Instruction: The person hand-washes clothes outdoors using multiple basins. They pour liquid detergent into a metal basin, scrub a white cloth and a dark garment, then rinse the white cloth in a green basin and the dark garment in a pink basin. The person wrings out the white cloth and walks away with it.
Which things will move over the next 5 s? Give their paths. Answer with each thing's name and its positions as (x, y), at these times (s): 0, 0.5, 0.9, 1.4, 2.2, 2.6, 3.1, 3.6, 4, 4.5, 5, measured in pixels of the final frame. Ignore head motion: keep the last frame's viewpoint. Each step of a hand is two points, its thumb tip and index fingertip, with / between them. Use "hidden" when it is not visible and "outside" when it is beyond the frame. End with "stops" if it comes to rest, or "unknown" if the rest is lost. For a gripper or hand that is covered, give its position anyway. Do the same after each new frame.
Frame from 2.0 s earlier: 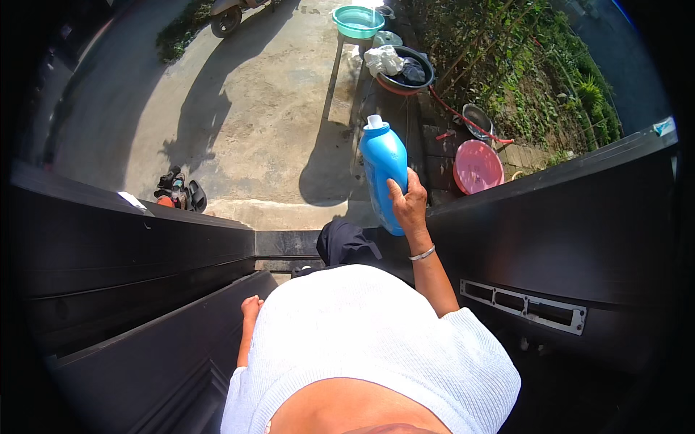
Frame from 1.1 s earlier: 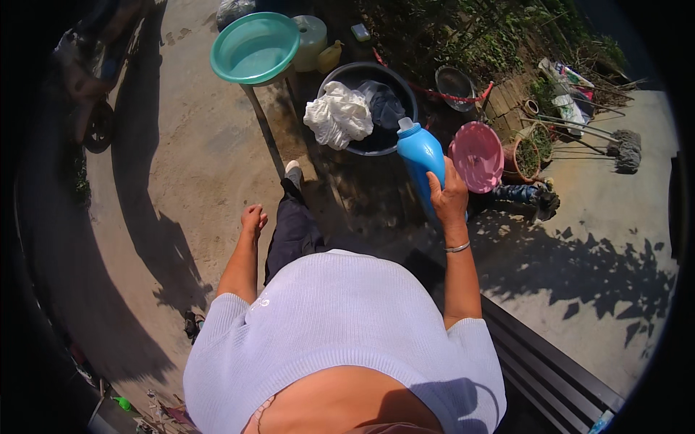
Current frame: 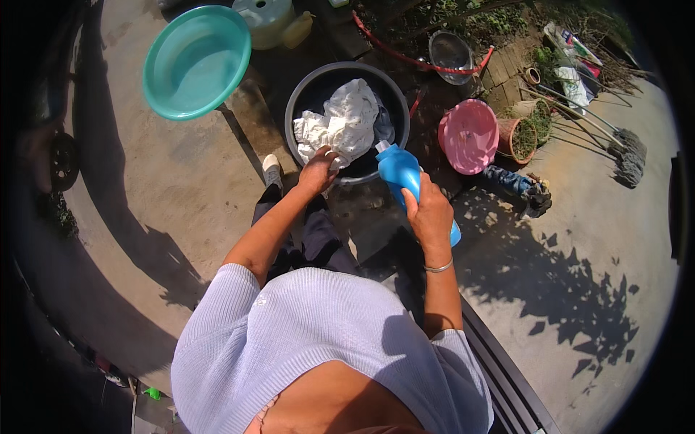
blue detergent bottle: (410, 187) (421, 188) (429, 189) (419, 187) (402, 207) (377, 204) (407, 233) (434, 184) (439, 138) (427, 143) (432, 144)
white cloth: (339, 124) (339, 130) (335, 120) (331, 134) (323, 139) (326, 134) (332, 136) (328, 126) (321, 127) (319, 124) (302, 128)
dark garment: (382, 123) (382, 123) (382, 123) (382, 123) (382, 123) (382, 123) (382, 123) (382, 123) (365, 118) stops
left hand: (334, 171)/(335, 156) (248, 216)/(242, 211) (357, 146)/(365, 134) (317, 166)/(313, 153) (313, 176)/(311, 160) (315, 173)/(329, 161) (328, 165)/(343, 141) (343, 154)/(351, 117) (334, 158)/(327, 118) (329, 165)/(335, 127) (340, 159)/(326, 129)
right hand: (407, 191)/(422, 174) (415, 183)/(432, 172) (432, 195)/(451, 180) (415, 188)/(433, 173) (400, 222)/(424, 207) (378, 214)/(394, 205) (403, 254)/(419, 252) (423, 195)/(431, 194) (435, 144)/(439, 145) (419, 157)/(423, 157) (416, 160)/(415, 160)

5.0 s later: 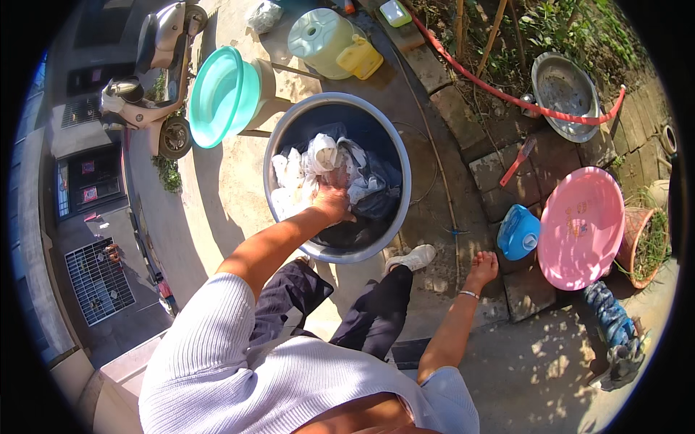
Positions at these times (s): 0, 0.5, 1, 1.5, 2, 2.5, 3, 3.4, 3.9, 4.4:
white cloth: (308, 174) (339, 180) (309, 184) (312, 173) stops
dark garment: (368, 182) (368, 160) (356, 189) hidden hidden hidden hidden hidden hidden (348, 205)
clear plastic bag of clothes: (263, 15) (263, 15) (263, 15) (263, 15) (263, 15) (270, 13) (259, 17) (233, 37) (205, 96) (229, 196)
left hand: (353, 223)/(347, 181) (350, 201)/(356, 186) (251, 203)/(245, 192) (184, 202)/(185, 205) (163, 182)/(163, 183) (163, 162)/(162, 162) (167, 154)/(166, 155) (180, 149)/(180, 150) (166, 133)/(165, 134) (175, 145)/(177, 145)
right hand: (491, 251)/(492, 251) (368, 176)/(386, 161) (351, 224)/(365, 222) (279, 68)/(284, 63) (222, 33)/(228, 33) (261, 20)/(278, 16) (249, 21)/(251, 23) (219, 29)/(221, 29) (177, 109)/(178, 111) (200, 212)/(202, 212)

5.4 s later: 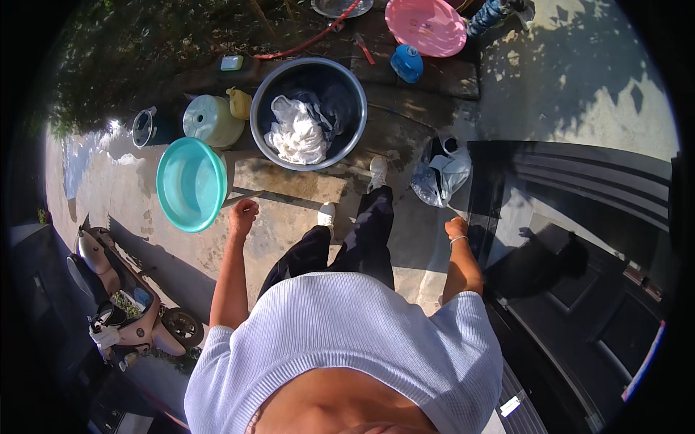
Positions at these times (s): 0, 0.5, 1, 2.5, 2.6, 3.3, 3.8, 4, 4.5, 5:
white cloth: (295, 132) (291, 133) (299, 131) (272, 130) (268, 140) (283, 125) (283, 124) (286, 113) (289, 121) (289, 104)
dark garment: (324, 112) (316, 114) (326, 131) (332, 102) stops
clear plastic bag of clothes: (440, 173) (439, 158) (439, 158) (439, 158) (439, 158) (439, 158) (439, 158) (439, 158) (439, 158) hidden
long bamboo stick: hidden hidden hidden (339, 94) (333, 104) (330, 98) outside outside outside outside
left hand: (256, 206)/(255, 205) (315, 140)/(297, 122) (296, 122)/(291, 128) (291, 143)/(289, 139) (295, 156)/(283, 152) (303, 130)/(287, 128) (326, 131)/(302, 110) (324, 124)/(305, 108) (317, 149)/(306, 160) (301, 115)/(291, 120)
right hand: (448, 224)/(449, 224) (323, 116)/(321, 91) (311, 109)/(322, 101) (402, 111)/(403, 111) (399, 116)/(399, 117) (414, 107)/(413, 106) (462, 66)/(463, 64) (491, 51)/(493, 49) (508, 39)/(511, 41) (496, 29)/(497, 29)

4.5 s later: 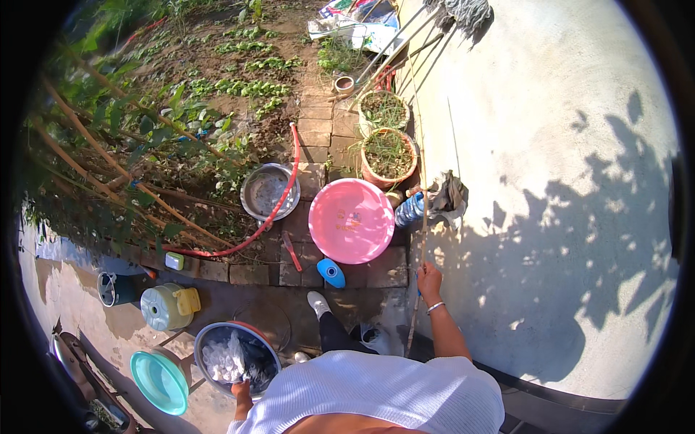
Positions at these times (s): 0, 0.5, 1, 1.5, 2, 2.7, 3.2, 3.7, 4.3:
dark garment: (256, 360) (256, 360) (256, 360) (256, 360) (256, 360) (254, 365) (221, 364) (200, 383) (200, 383)
long bamboo stick: (424, 184) (403, 174) hidden hidden hidden hidden hidden hidden hidden
left hand: (249, 378)/(243, 382) (231, 359)/(224, 360) (232, 369)/(228, 373) (240, 380)/(239, 385) (242, 382)/(244, 385) (233, 365)/(235, 366) (227, 375)/(233, 367) (240, 383)/(232, 378) (230, 363)/(236, 358)
right hand: (418, 268)/(423, 269) (405, 259)/(408, 257) outside (344, 256)/(346, 253) (299, 330)/(295, 324) (242, 355)/(234, 337) (241, 389)/(240, 380) (238, 352)/(232, 342) (231, 380)/(230, 372)

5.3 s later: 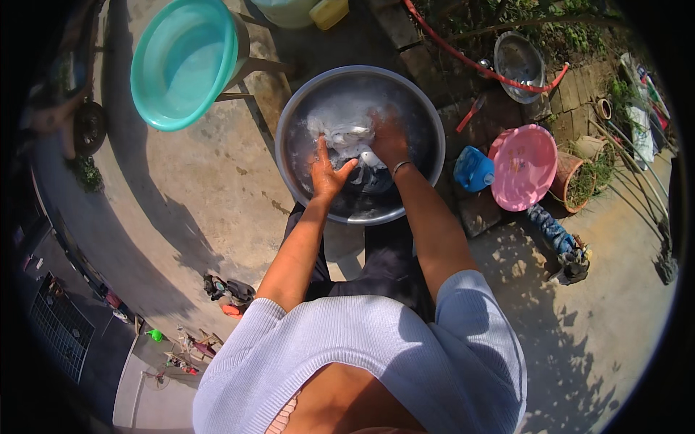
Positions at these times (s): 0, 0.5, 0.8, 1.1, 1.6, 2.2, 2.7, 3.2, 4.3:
white cloth: (345, 136) (341, 153) (356, 160) (361, 170) (351, 174) (351, 158) (342, 182) (355, 181) (312, 171)
dark garment: (367, 184) hidden hidden hidden hidden hidden (368, 147) hidden (364, 151)
left hand: (355, 163)/(318, 136) (328, 133)/(342, 131) (338, 140)/(346, 141) (328, 173)/(329, 177) (345, 152)/(340, 142) (339, 127)/(336, 133) (339, 157)/(333, 123) (342, 151)/(337, 142) (352, 157)/(356, 134)
right hand: (364, 134)/(369, 107) (340, 160)/(354, 153) (368, 146)/(380, 146) (363, 200)/(375, 187) (365, 155)/(380, 133) (368, 141)/(373, 145) (355, 208)/(364, 207) (370, 152)/(381, 152) (366, 168)/(380, 140)

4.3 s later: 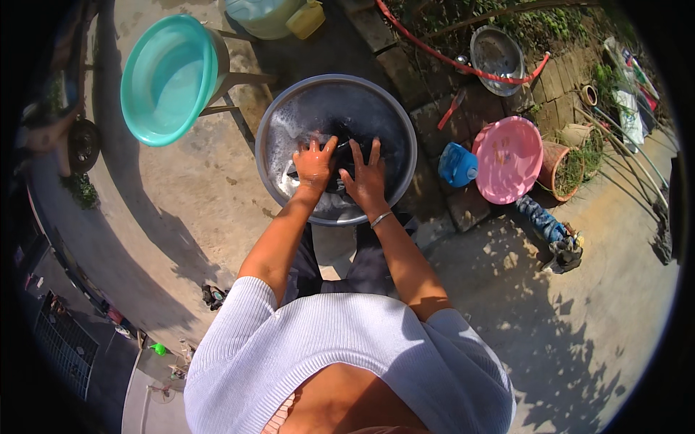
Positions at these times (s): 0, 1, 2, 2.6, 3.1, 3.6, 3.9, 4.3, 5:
white cloth: (291, 176) hidden hidden hidden (328, 145) (328, 145) (313, 154) (315, 160) (310, 214)
dark garment: (340, 154) (335, 168) (339, 155) (325, 157) (311, 177) (340, 183) (339, 190) stops
left hand: (332, 160)/(335, 138) (325, 159)/(314, 145) (311, 130)/(314, 127) (301, 146)/(312, 146) (319, 156)/(318, 145) (331, 207)/(310, 202) (310, 166)/(300, 162) (310, 131)/(315, 129) (285, 193)/(301, 188)
right hand: (345, 171)/(357, 142) (338, 196)/(345, 190) (367, 121)/(367, 124) (328, 170)/(334, 149) (326, 170)/(332, 168) (365, 182)/(367, 173) (345, 135)/(359, 121) (304, 199)/(309, 183) (350, 231)/(365, 226)

